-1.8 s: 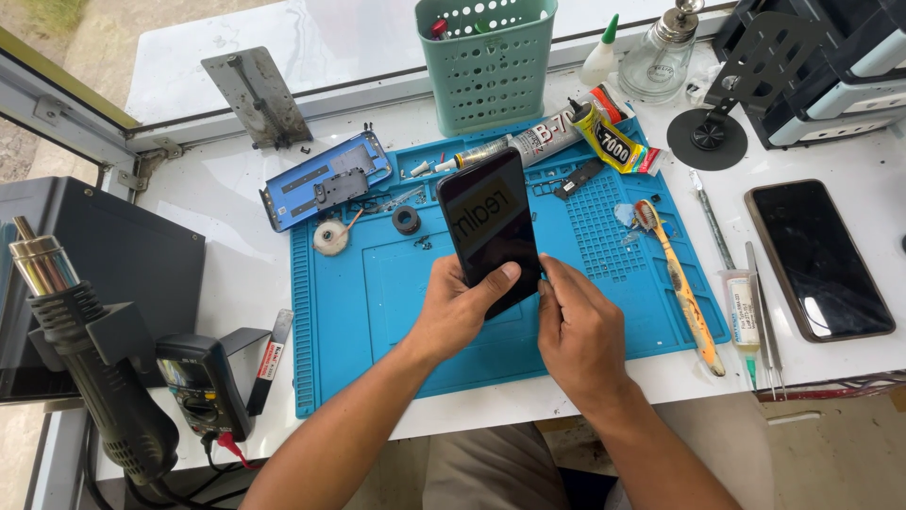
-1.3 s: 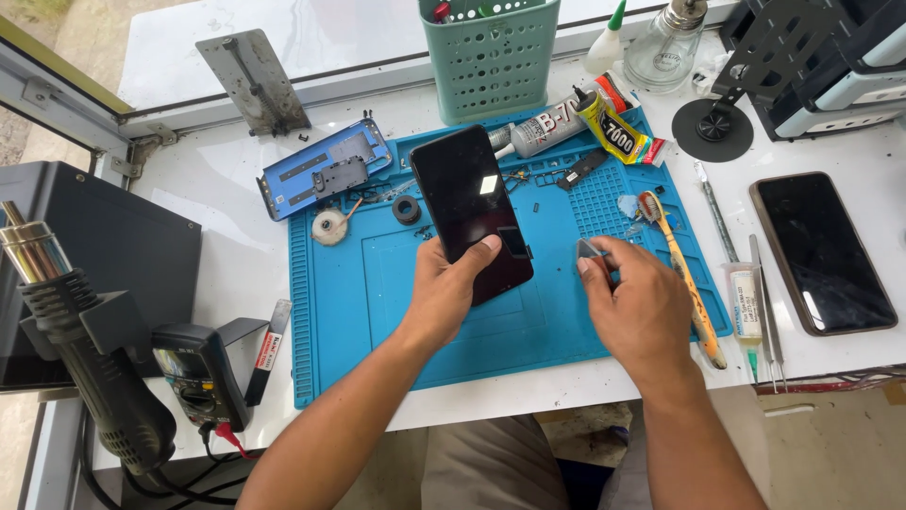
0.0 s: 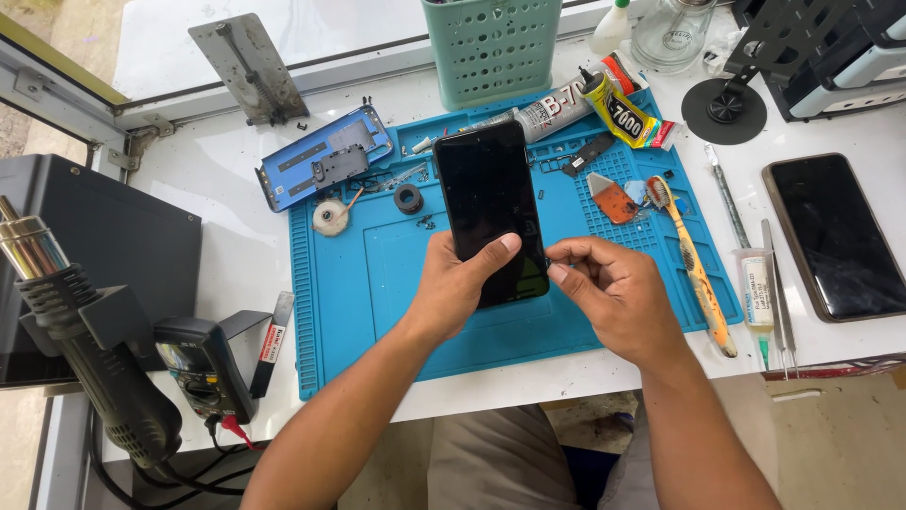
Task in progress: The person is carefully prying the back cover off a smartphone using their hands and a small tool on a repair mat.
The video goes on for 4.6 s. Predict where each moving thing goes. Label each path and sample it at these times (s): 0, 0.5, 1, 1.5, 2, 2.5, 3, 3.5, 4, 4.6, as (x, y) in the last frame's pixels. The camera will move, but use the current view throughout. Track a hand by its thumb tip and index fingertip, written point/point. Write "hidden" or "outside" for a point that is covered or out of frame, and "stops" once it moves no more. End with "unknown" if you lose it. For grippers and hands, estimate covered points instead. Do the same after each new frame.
black SIM card tray: (548, 262) (553, 264) (557, 265) (568, 261) (589, 213) (577, 199) stops
left hand: (523, 232)/(508, 263) (524, 235)/(517, 260) (523, 238)/(523, 257) (524, 235)/(525, 250) (519, 227)/(519, 241) (516, 227)/(517, 238) (511, 212)/(479, 203) (507, 224)/(493, 209) (505, 215)/(494, 218) (501, 219)/(483, 216)
right hand: (554, 264)/(545, 254) (566, 263)/(550, 258) (576, 257)/(546, 250) (595, 254)/(559, 239) (607, 228)/(601, 214) (601, 202)/(593, 193) (597, 221)/(588, 214) (550, 275)/(540, 276) (544, 286)/(534, 287) (538, 285)/(530, 284)

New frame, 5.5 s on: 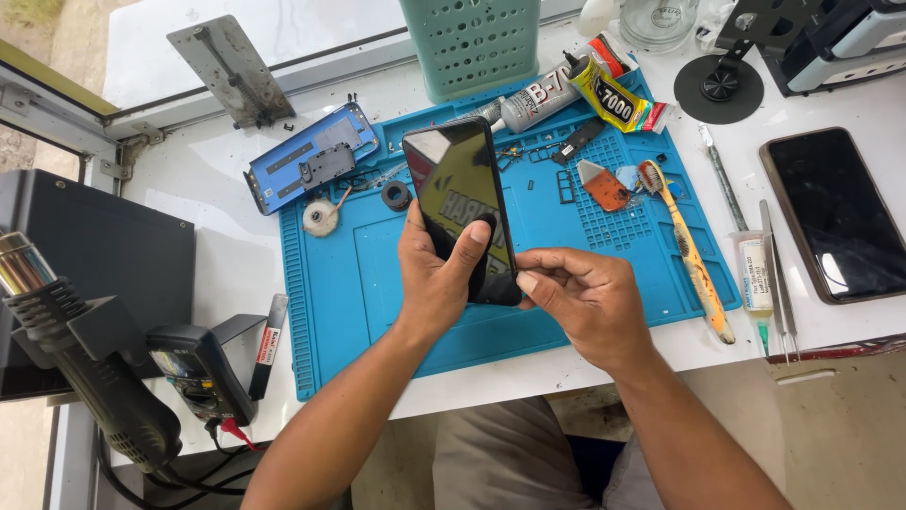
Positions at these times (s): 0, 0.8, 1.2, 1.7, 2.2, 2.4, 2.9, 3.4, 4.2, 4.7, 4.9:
black smartphone: (463, 211) (477, 221) (485, 226) (489, 227) (507, 239) (515, 245) (525, 251) (533, 257) (540, 261) stops
left hand: (487, 219)/(468, 210) (509, 229)/(485, 218) (513, 236)/(491, 223) (518, 238)/(490, 225) (526, 254)/(502, 231) (535, 261)/(512, 233) (542, 271)/(520, 244) (543, 280)/(522, 251) (547, 286)/(528, 258) stops
right hand: (528, 279)/(518, 268) (537, 266)/(530, 251) (542, 265)/(535, 250) (544, 259)/(538, 247) (560, 249)/(555, 226) (568, 245)/(566, 218) (583, 237)/(581, 203) (592, 235)/(606, 174) (606, 224)/(613, 188) (612, 222)/(616, 192) (604, 217)/(604, 180)

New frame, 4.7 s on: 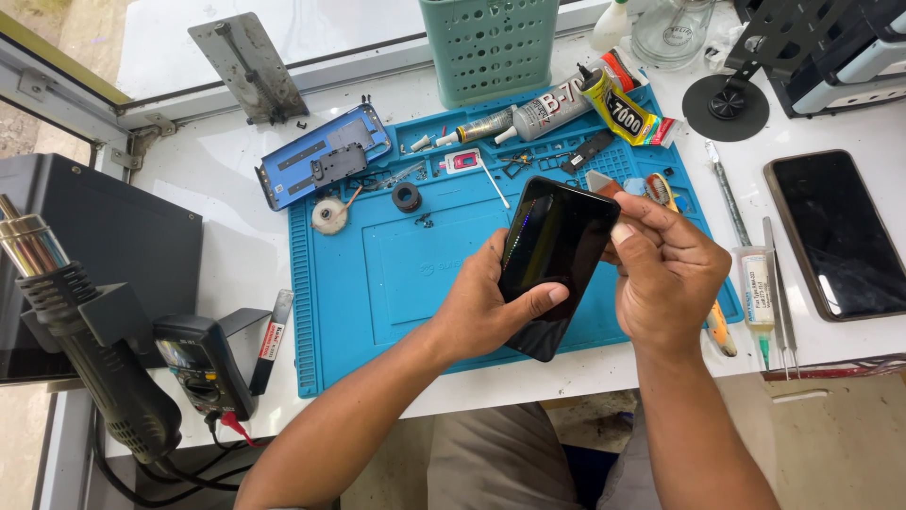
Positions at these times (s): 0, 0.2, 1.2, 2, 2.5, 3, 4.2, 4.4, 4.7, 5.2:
black smartphone: (553, 266) (554, 269) (531, 276) (510, 297) (507, 303) (507, 298) (455, 201) (484, 199) (490, 195) (483, 207)
left hand: (558, 289)/(538, 262) (561, 289)/(539, 265) (534, 329)/(506, 275) (511, 344)/(483, 297) (504, 341)/(501, 295) (476, 263)/(497, 238) (438, 180)/(460, 188) (473, 172)/(478, 179) (478, 163)/(483, 177) (467, 180)/(471, 197)
right hand: (621, 229)/(626, 200) (615, 224)/(616, 187) (616, 257)/(607, 237) (593, 298)/(575, 268) (598, 303)/(570, 266) (604, 293)/(566, 243) (512, 259)/(508, 175) (541, 257)/(554, 181) (549, 261)/(566, 198) (552, 267)/(563, 205)

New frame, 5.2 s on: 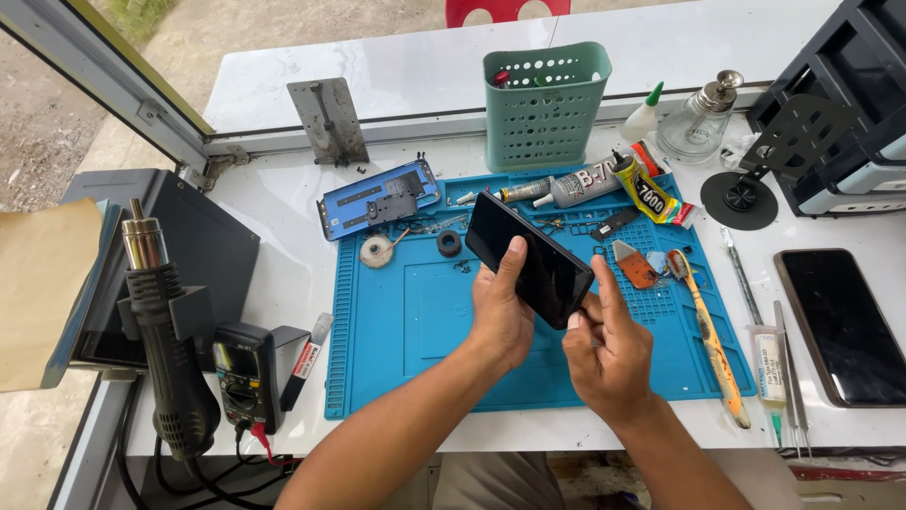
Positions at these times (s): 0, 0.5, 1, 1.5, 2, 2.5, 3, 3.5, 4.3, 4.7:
black smartphone: (529, 259) (535, 251) (541, 254) (544, 260) (552, 266) (537, 264) (526, 263) (528, 254) (535, 264) (536, 265)
left hand: (522, 234)/(519, 249) (540, 237)/(528, 228) (535, 247)/(529, 242) (547, 246)/(529, 244) (549, 238)/(525, 252) (540, 242)/(531, 242) (545, 236)/(519, 245) (550, 244)/(520, 237) (559, 261)/(534, 236) (561, 262)/(537, 239)
right hand: (585, 321)/(601, 266) (603, 311)/(615, 259) (606, 304)/(619, 261) (620, 303)/(627, 269) (634, 302)/(637, 273) (611, 311)/(608, 287) (597, 311)/(587, 295) (597, 322)/(591, 295) (595, 341)/(583, 302) (597, 339)/(584, 305)

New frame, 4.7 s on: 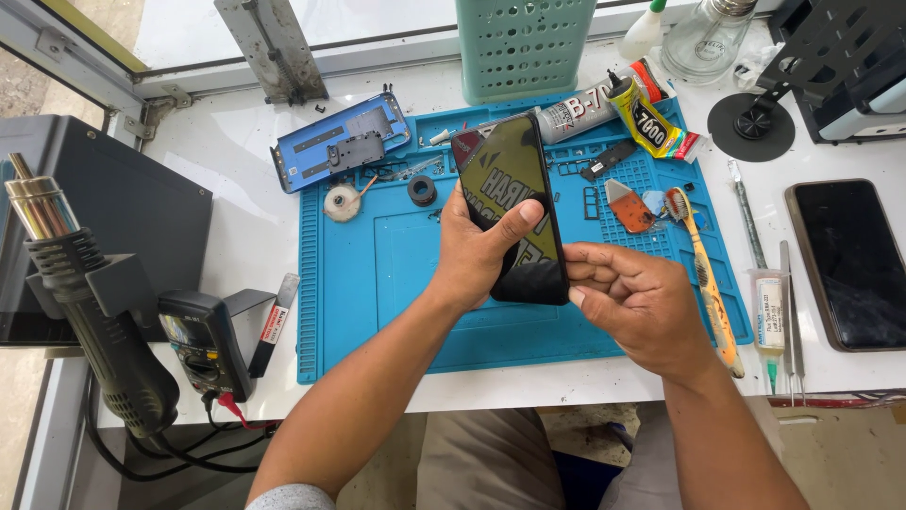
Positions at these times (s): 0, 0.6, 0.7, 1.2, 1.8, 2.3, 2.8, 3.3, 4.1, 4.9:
black smartphone: (511, 211) (520, 218) (521, 219) (528, 226) (534, 234) (536, 237) (544, 243) (546, 247) (558, 258) (562, 264)
left hand: (538, 207)/(512, 180) (551, 221)/(523, 182) (553, 222)/(525, 185) (557, 229)/(529, 196) (563, 239)/(538, 205) (569, 240)/(543, 205) (577, 249)/(551, 218) (576, 251)/(559, 204) (588, 265)/(577, 213) (592, 273)/(582, 220)
right hand: (580, 292)/(566, 254) (579, 276)/(572, 228) (581, 276)/(575, 227) (586, 270)/(580, 225) (590, 274)/(598, 217) (587, 272)/(597, 213) (599, 270)/(613, 213) (601, 255)/(611, 208) (611, 251)/(628, 199) (619, 251)/(639, 189)

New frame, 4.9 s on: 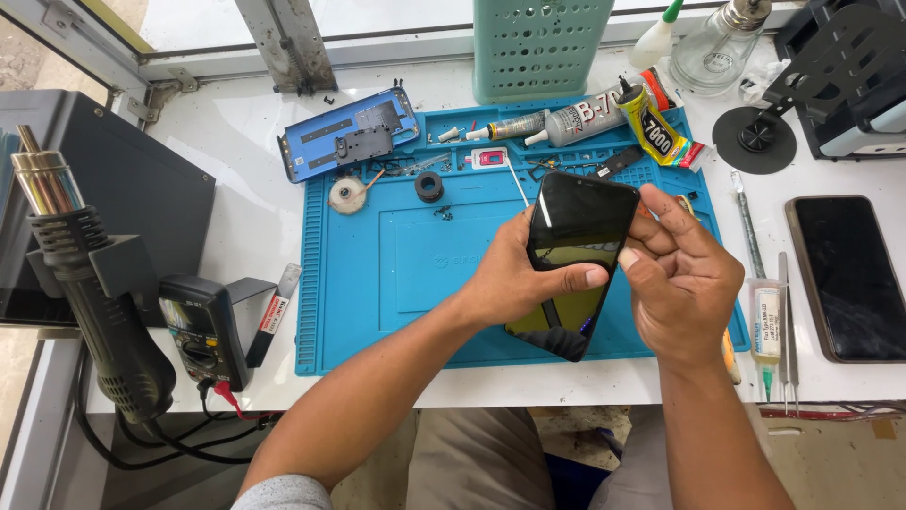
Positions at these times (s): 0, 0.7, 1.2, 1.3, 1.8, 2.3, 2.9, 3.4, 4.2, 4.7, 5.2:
black smartphone: (571, 264) (572, 267) (572, 268) (572, 268) (572, 268) (571, 269) (577, 276) (581, 277) (530, 215) (519, 206) (547, 191)
left hand: (601, 273)/(592, 221) (602, 277)/(591, 226) (601, 276)/(585, 234) (602, 276)/(586, 234) (601, 273)/(586, 233) (604, 275)/(592, 229) (607, 289)/(601, 239) (609, 290)/(602, 238) (552, 194)/(528, 199) (541, 198)/(493, 170) (583, 236)/(512, 154)
right hand: (626, 253)/(649, 193) (634, 247)/(651, 187) (631, 250)/(649, 190) (631, 249)/(648, 190) (631, 250)/(648, 191) (631, 249)/(649, 191) (647, 240)/(656, 202) (655, 234)/(656, 207) (600, 246)/(593, 230) (570, 271)/(527, 220) (578, 265)/(559, 216)

